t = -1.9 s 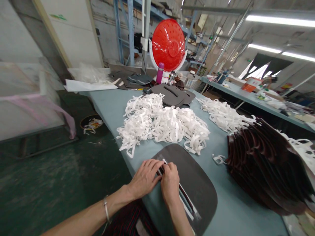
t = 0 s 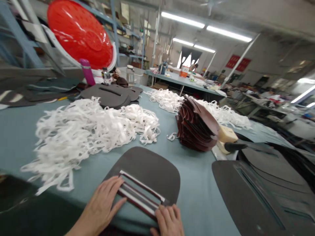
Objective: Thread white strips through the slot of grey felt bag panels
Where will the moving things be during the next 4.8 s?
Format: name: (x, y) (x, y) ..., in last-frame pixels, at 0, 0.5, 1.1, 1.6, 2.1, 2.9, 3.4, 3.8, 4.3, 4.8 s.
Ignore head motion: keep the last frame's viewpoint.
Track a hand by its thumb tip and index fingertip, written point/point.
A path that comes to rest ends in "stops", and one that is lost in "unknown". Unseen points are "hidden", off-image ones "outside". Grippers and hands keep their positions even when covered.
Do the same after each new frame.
grey slotted bag panel with brown back: (145, 178) (194, 169) (207, 118) stops
grey slotted bag panel with brown back: (249, 200) (249, 202) (249, 205) (174, 200) (169, 205) (156, 201) (149, 191) (150, 213) stops
left hand: (123, 197)/(126, 180) (181, 148)/(179, 152) (196, 108)/(189, 103) (158, 166)/(154, 168) (164, 170)/(164, 169) (135, 187)/(140, 178) (132, 166)/(133, 160) (142, 140)/(142, 135) (147, 133)/(151, 129) (168, 157)/(170, 158)

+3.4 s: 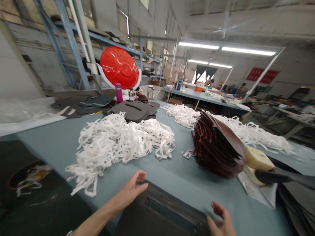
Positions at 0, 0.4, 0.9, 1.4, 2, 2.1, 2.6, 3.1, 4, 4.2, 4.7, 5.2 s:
grey slotted bag panel with brown back: (162, 216) outside outside outside outside outside outside outside outside (159, 231) (156, 223) (156, 230)
white strip: hidden hidden (191, 170) (193, 168) (185, 202) (180, 202) (171, 202) (173, 202) (169, 199) (171, 195) (179, 203) (167, 193)
left hand: (147, 182)/(147, 175) (157, 155)/(158, 150) (162, 148)/(166, 144) (183, 178)/(185, 180) (183, 199)/(181, 200) (170, 199)/(165, 204) (147, 186)/(146, 190) (148, 185)/(144, 190) (154, 204)/(159, 191) (155, 196)/(161, 186) (153, 191)/(156, 179) (153, 190)/(159, 178)

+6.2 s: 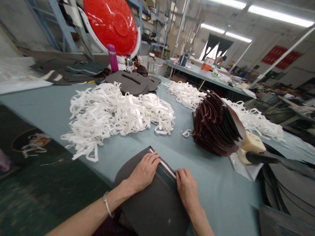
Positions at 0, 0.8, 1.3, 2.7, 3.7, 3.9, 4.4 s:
grey slotted bag panel with brown back: (155, 195) (154, 194) (153, 193) (152, 197) (150, 187) (160, 191) (160, 191)
white strip: (168, 168) (164, 163) (179, 181) (180, 183) (165, 164) (171, 167) (171, 167)
left hand: (155, 166)/(161, 162) (154, 167)/(161, 162) (154, 166)/(161, 158) (156, 167)/(164, 161) (134, 160)/(140, 158) (88, 155)/(95, 148) (107, 148)/(108, 140)
right hand: (177, 174)/(175, 175) (169, 161)/(167, 165) (163, 160)/(160, 160) (167, 171)/(164, 165) unknown

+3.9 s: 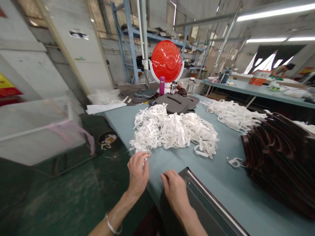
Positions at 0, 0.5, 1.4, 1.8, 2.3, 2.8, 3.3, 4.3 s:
white strip: hidden (164, 168) (219, 223) (211, 231) (212, 218) (212, 213) (213, 213) (214, 217)
left hand: (147, 161)/(151, 156) (156, 158)/(157, 151) (226, 235)/(223, 223) (202, 208)/(198, 212) (190, 190)/(190, 194) (187, 183)/(186, 187) (188, 184)/(188, 184) (205, 226)/(210, 207)
right hand: (164, 174)/(163, 179) (172, 175)/(172, 177) (224, 229)/(223, 235) outside outside outside outside outside

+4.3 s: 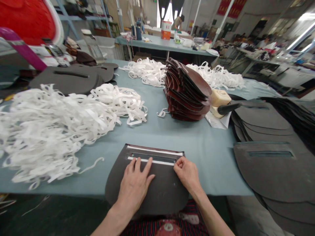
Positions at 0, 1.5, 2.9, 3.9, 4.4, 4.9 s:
grey slotted bag panel with brown back: (152, 178) (140, 176) (148, 187) (145, 191) (141, 194) (143, 176)
white strip: (155, 151) (157, 151) (159, 153) (158, 152) (158, 153) (170, 166)
white strip: (155, 162) (158, 164) (162, 167) (149, 163) (151, 166) (155, 167)
left hand: (150, 174)/(150, 159) (123, 160)/(127, 151) (130, 164)/(135, 159) (162, 181)/(166, 173) (141, 172)/(135, 158) (150, 161)/(148, 151)
right hand: (178, 165)/(177, 167) (134, 153)/(128, 154) (138, 163)/(135, 160) (171, 179)/(167, 175) (171, 180)/(165, 177) (137, 197)/(127, 198)

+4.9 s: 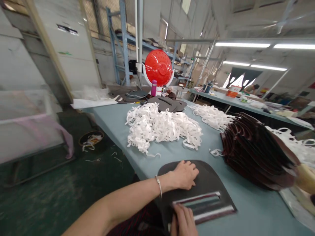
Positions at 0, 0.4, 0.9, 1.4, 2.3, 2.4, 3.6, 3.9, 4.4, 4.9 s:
grey slotted bag panel with brown back: (194, 191) (199, 184) (199, 178) (199, 178) (199, 178) (199, 178) (199, 178) (199, 178) (199, 178) (196, 173)
white strip: (212, 214) (198, 213) (183, 201) (183, 201) (183, 201) (183, 201) (183, 201) (183, 201) (183, 201) (181, 190)
white strip: (199, 197) (200, 197) (191, 185) (191, 185) (191, 185) (191, 185) (191, 185) (191, 185) (191, 185) (188, 177)
white strip: (154, 155) (154, 155) (165, 160) (192, 193) (187, 196) (187, 196) (185, 196) (186, 197) (183, 195) (182, 185)
left hand: (196, 186)/(198, 175) (170, 153)/(178, 152) (144, 143)/(148, 141) (194, 175)/(195, 176) (169, 171)/(168, 174) (168, 172)/(167, 175) (167, 174)/(168, 175) (169, 187)/(174, 179) (169, 191)/(177, 182) (170, 181)/(177, 175)
right hand: (175, 211)/(169, 201) (167, 167)/(161, 166) (186, 175)/(183, 180) (205, 192)/(198, 191) (213, 211)/(214, 221) (213, 213)/(214, 223) (215, 214)/(214, 223) (217, 217)/(216, 224) (217, 216)/(216, 222) (204, 206)/(197, 197)

